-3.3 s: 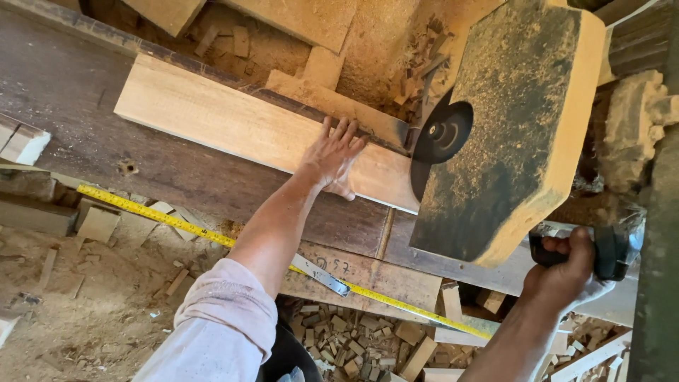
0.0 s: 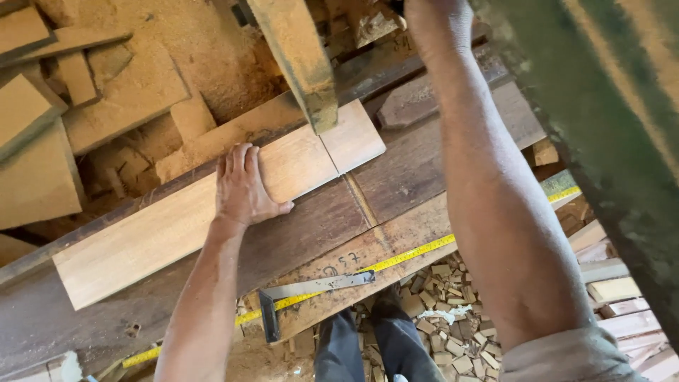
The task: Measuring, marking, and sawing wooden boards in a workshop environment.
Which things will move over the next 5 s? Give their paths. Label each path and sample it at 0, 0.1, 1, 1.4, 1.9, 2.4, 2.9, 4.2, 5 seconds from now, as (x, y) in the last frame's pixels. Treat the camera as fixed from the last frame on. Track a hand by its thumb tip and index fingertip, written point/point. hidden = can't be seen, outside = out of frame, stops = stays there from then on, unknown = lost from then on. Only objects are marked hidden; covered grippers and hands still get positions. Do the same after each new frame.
light wooden board: (221, 205) (221, 205) (199, 220) (192, 221) (189, 228) (190, 223) (210, 219) (224, 238) (217, 335)
radial arm saw head with blade guard and handle: hidden hidden (255, 70) (254, 90) (318, 133) (350, 126) (285, 25) (264, 8) (264, 8)
left hand: (292, 206)/(257, 149) (293, 207)/(256, 148) (294, 214)/(255, 153) (294, 217)/(254, 154) (290, 219)/(253, 159) (292, 220)/(255, 159) (296, 218)/(257, 156) (290, 258)/(267, 193) (131, 346)/(170, 307)

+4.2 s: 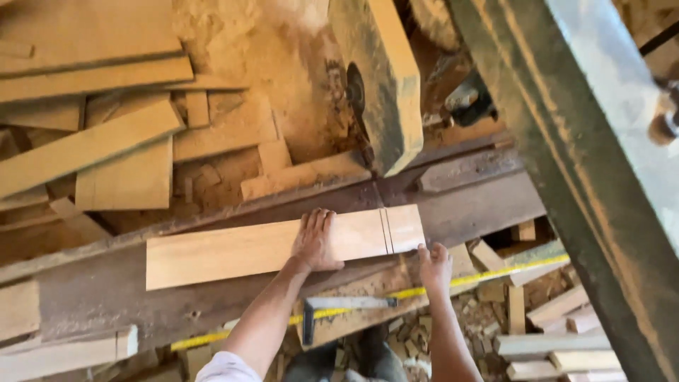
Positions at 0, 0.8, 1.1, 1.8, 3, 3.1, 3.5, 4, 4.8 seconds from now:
light wooden board: (286, 247) (291, 317) (223, 346) (291, 284) (288, 228) (289, 228) (294, 224) stops
left hand: (340, 271)/(332, 217) (221, 315)/(246, 293) (159, 363)/(216, 342) (334, 259)/(302, 250) (324, 246)/(309, 196) (324, 247)/(309, 196) (331, 246)/(314, 196) (331, 242)/(317, 193) (340, 242)/(321, 190)
right hand: (419, 248)/(431, 249) (413, 355)/(440, 328) (409, 377)/(424, 345) (393, 369)/(397, 356) (456, 224)/(464, 222) (453, 217)/(461, 215) stops

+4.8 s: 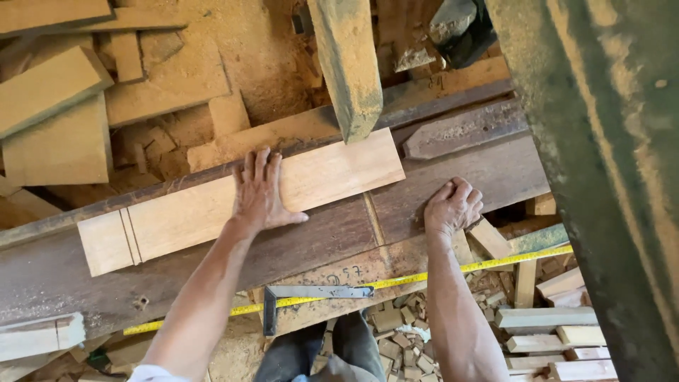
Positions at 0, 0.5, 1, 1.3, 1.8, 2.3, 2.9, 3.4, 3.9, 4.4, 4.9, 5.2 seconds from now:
light wooden board: (244, 202) (236, 209) (240, 206) (230, 210) (224, 212) (223, 211) (218, 212) (218, 210) (216, 210) (222, 218) (207, 248) (223, 224)
radial arm saw head with blade guard and handle: (347, 58) (321, 6) (308, 46) (299, 73) (283, 123) (299, 139) (345, 155) (365, 180) (328, 148) (308, 42) (335, 27) (345, 31)
left hand: (303, 223)/(278, 159) (307, 226)/(281, 159) (302, 223)/(278, 159) (299, 227)/(275, 162) (303, 227)/(276, 162) (305, 226)/(277, 161) (306, 224)/(279, 159) (305, 223)/(279, 160) (307, 222)/(279, 157) (299, 238)/(292, 180) (272, 217)/(256, 200) (298, 244)/(264, 185)
right hand: (448, 186)/(456, 184) (467, 38)/(500, 28) unknown

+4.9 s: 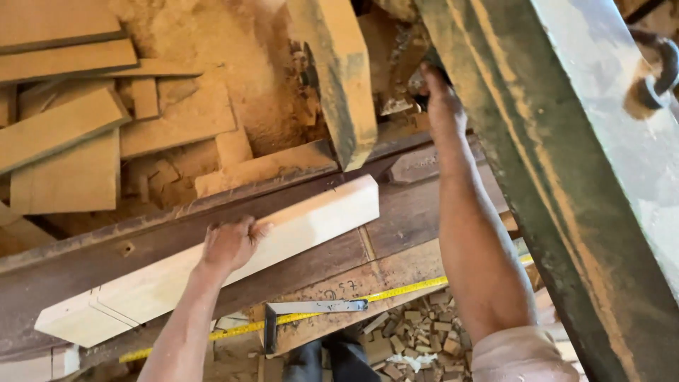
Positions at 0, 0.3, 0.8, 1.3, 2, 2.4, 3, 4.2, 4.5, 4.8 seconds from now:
light wooden board: (212, 263) (225, 242) (224, 229) (242, 223) (245, 221) (246, 222) (235, 228) (223, 228) stops
radial arm saw head with blade guard and handle: (334, 74) (340, 77) (343, 87) (345, 92) (344, 92) (344, 93) (320, 81) (274, 155) (282, 161) (319, 153)
left hand: (274, 232)/(256, 219) (294, 261)/(263, 207) (285, 242)/(262, 185) (298, 239)/(276, 180) (299, 238)/(279, 180) (301, 238)/(280, 180) (305, 237)/(283, 179) (298, 239)/(278, 187) stops
right hand: (425, 68)/(421, 92) (423, 66)/(416, 73) (419, 69)/(414, 60) (420, 69)/(411, 63) (420, 70)/(411, 64) (420, 70)/(410, 67) (437, 90)/(448, 104) (447, 143)/(449, 153) (454, 154)/(458, 166) (471, 166)/(474, 180)

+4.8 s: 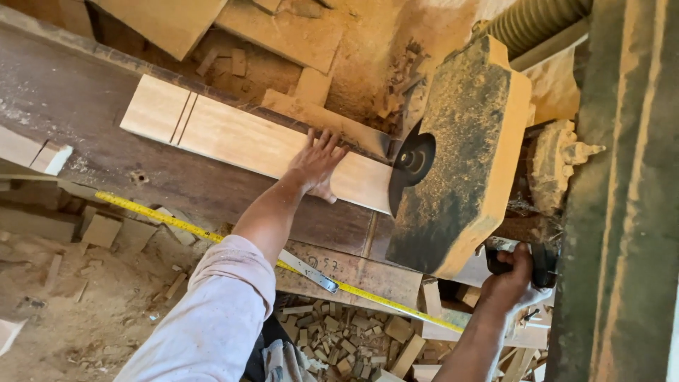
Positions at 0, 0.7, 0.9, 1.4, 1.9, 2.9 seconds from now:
light wooden board: (274, 151) (275, 150) (275, 145) (281, 155) (274, 196) (221, 250)
radial arm saw head with blade guard and handle: (462, 157) (452, 210) (453, 206) (472, 102) (484, 110) (484, 110)
left hand: (332, 205)/(346, 151) (336, 203)/(349, 147) (336, 203)/(349, 147) (336, 206)/(351, 148) (280, 261)/(266, 216) (187, 210)/(209, 210)
right hand: (523, 244)/(516, 255) (509, 308)/(506, 310) (512, 301)/(503, 308) (531, 181)/(521, 194) (452, 231)/(459, 229) outside/(395, 344)

